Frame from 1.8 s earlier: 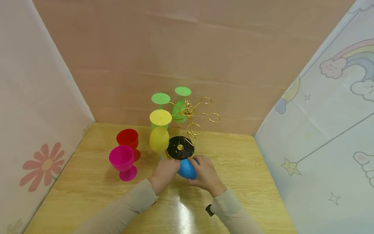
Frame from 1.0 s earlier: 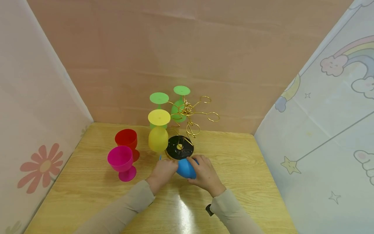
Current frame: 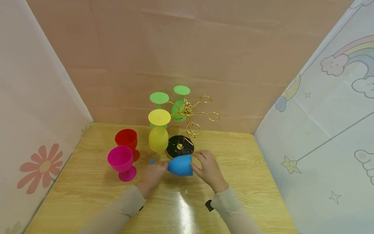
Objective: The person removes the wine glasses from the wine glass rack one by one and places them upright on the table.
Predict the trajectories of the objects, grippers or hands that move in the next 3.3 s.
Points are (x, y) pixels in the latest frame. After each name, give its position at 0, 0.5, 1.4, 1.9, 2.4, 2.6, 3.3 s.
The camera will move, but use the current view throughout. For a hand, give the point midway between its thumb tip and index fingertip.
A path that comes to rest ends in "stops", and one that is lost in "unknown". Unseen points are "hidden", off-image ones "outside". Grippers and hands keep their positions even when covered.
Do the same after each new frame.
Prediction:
blue plastic goblet: (175, 166) (166, 165) (151, 167) (140, 173) (126, 178) (123, 180) (121, 180)
left hand: (166, 168) (155, 171) (143, 174) (137, 178) (128, 181) (125, 183) (123, 185)
right hand: (194, 161) (207, 146) (227, 120) (219, 103) (201, 100) (197, 99) (189, 100)

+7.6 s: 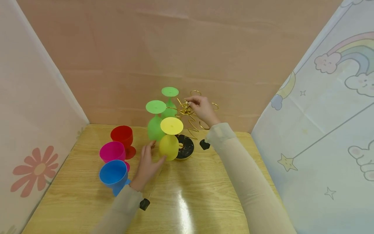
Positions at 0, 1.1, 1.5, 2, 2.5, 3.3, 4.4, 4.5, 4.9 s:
yellow plastic wine glass: (169, 142) (170, 139) (171, 139) (173, 138) (175, 136) (171, 135) (159, 143) (159, 145) (159, 153)
left hand: (162, 150) (172, 143) (173, 144) (175, 142) (176, 141) (173, 138) (161, 147) (161, 148) (161, 155)

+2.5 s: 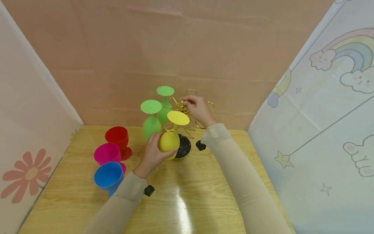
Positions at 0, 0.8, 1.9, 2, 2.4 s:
yellow plastic wine glass: (171, 136) (167, 135) (155, 144) (154, 145) (155, 153)
left hand: (173, 141) (169, 138) (157, 147) (157, 149) (157, 156)

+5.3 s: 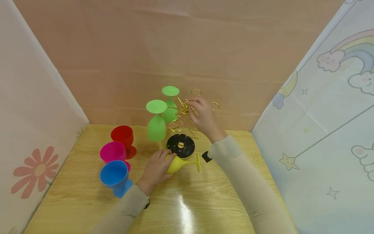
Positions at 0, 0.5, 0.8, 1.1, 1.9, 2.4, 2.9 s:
left hand: (176, 166) (176, 167) (176, 167) (176, 166) (178, 166) (179, 158) unknown
right hand: (190, 106) (189, 144) (186, 158) (185, 163) (184, 162) (188, 164) unknown

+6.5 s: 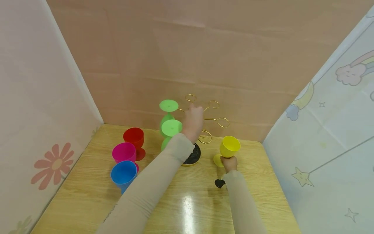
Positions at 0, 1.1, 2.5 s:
yellow plastic wine glass: (228, 150) (217, 160) (217, 160)
right hand: (227, 159) (245, 120) (195, 109)

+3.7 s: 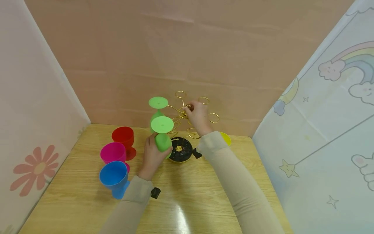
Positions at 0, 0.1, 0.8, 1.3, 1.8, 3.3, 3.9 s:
green plastic wine glass: hidden (163, 139) (164, 139) (167, 136) (166, 135) (155, 137) (155, 148)

